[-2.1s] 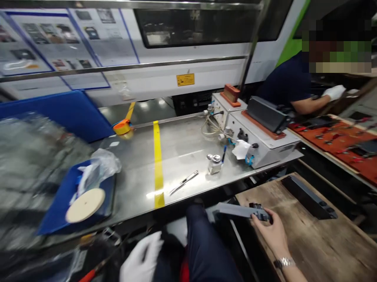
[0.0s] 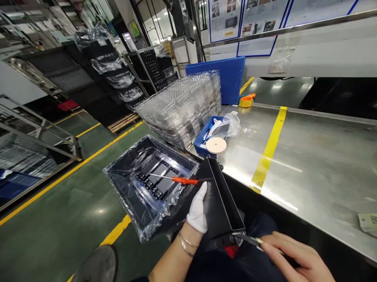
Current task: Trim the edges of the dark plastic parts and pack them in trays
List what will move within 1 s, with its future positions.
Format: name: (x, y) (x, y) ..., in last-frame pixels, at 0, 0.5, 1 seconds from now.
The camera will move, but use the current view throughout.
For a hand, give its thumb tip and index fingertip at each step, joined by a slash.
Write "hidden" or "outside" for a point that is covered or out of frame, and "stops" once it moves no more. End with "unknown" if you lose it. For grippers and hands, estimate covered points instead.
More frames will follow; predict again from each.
dark plastic housing: (220, 202) (207, 193) (219, 214)
left hand: (207, 183)/(220, 187) (189, 178)/(199, 174) (200, 187)/(215, 188)

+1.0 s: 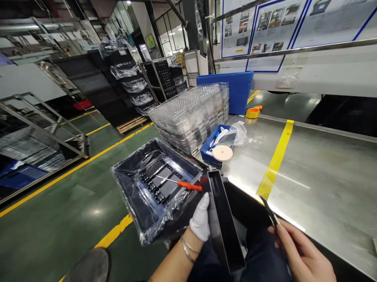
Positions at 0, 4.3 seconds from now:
dark plastic housing: (224, 221) (234, 224)
metal trimming knife: (270, 214) (260, 212)
left hand: (206, 192)/(220, 194) (230, 228)/(233, 205)
right hand: (274, 231)/(270, 222) (274, 231)/(268, 213)

